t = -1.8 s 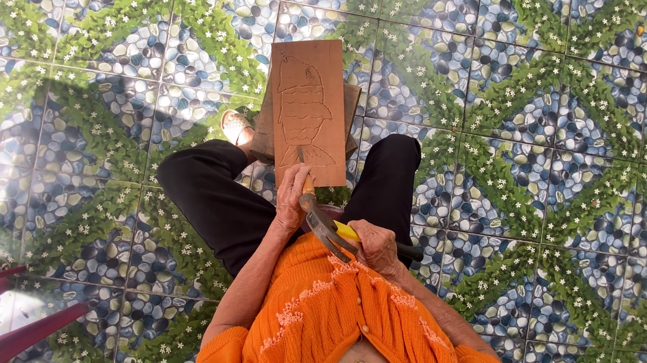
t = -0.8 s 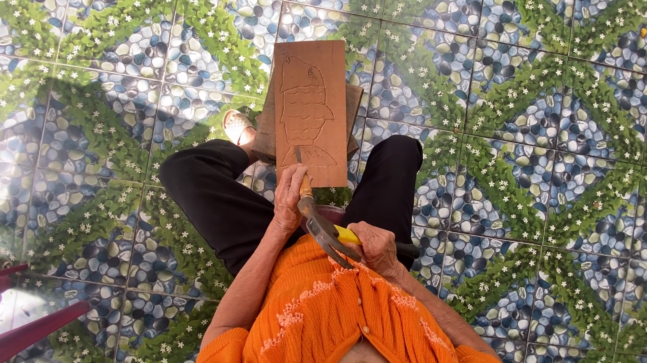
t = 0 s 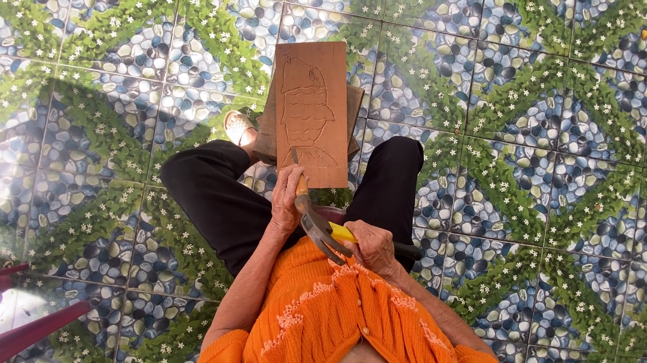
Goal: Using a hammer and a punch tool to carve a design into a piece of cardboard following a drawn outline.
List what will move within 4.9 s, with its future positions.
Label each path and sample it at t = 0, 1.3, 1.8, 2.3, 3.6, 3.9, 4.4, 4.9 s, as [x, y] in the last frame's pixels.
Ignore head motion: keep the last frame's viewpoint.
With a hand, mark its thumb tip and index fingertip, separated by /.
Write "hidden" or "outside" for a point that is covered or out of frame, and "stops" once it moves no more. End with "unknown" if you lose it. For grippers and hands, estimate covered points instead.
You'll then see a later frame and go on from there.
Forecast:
claw hammer with yellow and black handle: [343, 233] [342, 232] [345, 234] [347, 235] [347, 231] [346, 232] [349, 231] [357, 229]
wooden-handled punch chisel: [300, 178] [301, 178] [305, 179] [307, 179] [313, 177] [317, 179] [318, 177] [300, 179]
left hand: [310, 177]/[304, 167] [312, 177]/[306, 167] [314, 178]/[308, 167] [317, 179]/[312, 168] [323, 177]/[318, 168] [324, 177]/[318, 166] [326, 179]/[323, 167] [313, 174]/[308, 166]

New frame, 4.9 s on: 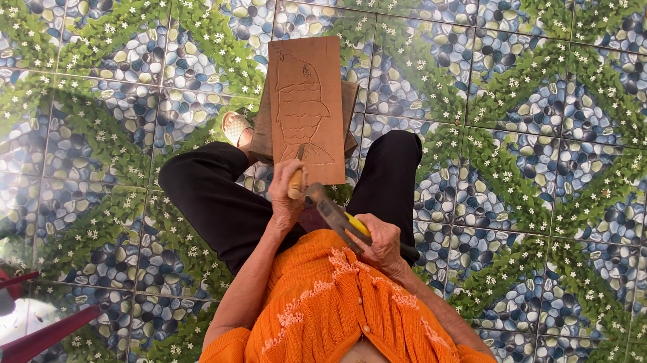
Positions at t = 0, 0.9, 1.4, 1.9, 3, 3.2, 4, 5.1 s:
claw hammer with yellow and black handle: [356, 225] [368, 152] [338, 151] [330, 149] [333, 154] [334, 153] [336, 156] [342, 153]
wooden-handled punch chisel: [297, 177] [258, 149] [263, 141] [275, 137] hidden hidden hidden [286, 135]
left hand: [309, 172]/[304, 164] [273, 141]/[264, 138] [279, 134]/[268, 133] [292, 131]/[287, 132] [296, 130]/[291, 132] [295, 130]/[292, 130] [298, 132]/[295, 133] [306, 129]/[303, 131]
right hand: [346, 230]/[353, 221] [365, 163]/[365, 168] [338, 160]/[338, 165] [325, 154]/[339, 161] [330, 161]/[338, 160] [332, 159]/[340, 160] [333, 163]/[340, 163] [338, 161]/[345, 159]

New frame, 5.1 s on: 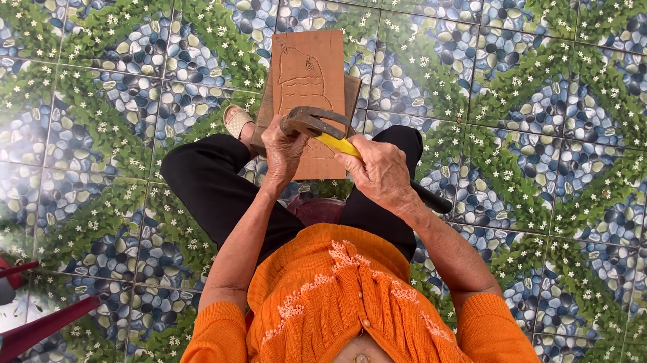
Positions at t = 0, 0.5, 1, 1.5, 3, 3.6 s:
claw hammer with yellow and black handle: [344, 146] [346, 146] [349, 149] [352, 148] [357, 151] [359, 147]
wooden-handled punch chisel: [288, 128] [290, 127] [290, 125] [296, 127] [300, 126] [305, 123]
right hand: [340, 154]/[347, 152] [343, 153]/[350, 153] [344, 155]/[354, 155] [349, 155]/[356, 154] [353, 155]/[359, 154] [353, 153]/[364, 154]

